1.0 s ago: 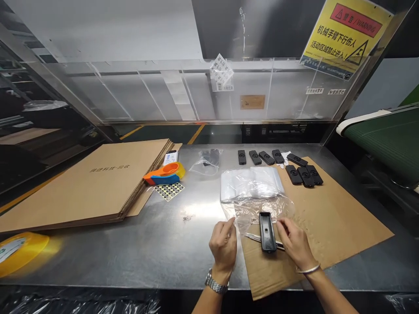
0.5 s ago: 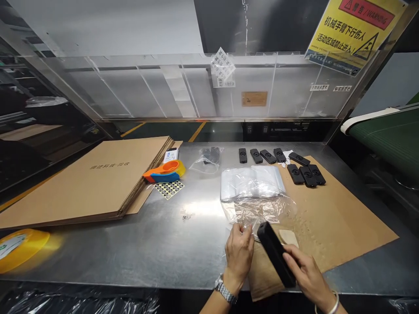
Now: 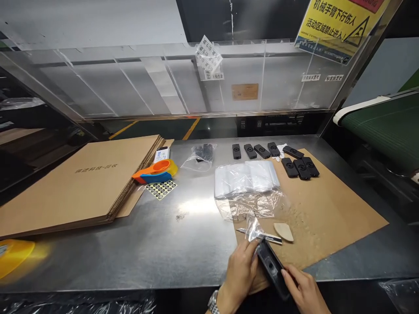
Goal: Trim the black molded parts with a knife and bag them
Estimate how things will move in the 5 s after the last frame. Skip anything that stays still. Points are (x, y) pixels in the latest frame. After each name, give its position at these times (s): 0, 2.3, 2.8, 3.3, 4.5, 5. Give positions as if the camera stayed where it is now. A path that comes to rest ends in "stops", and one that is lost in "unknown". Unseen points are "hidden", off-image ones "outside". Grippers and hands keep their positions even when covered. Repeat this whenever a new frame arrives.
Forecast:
small clear plastic bag: hidden hidden hidden (220, 248) (240, 197) hidden

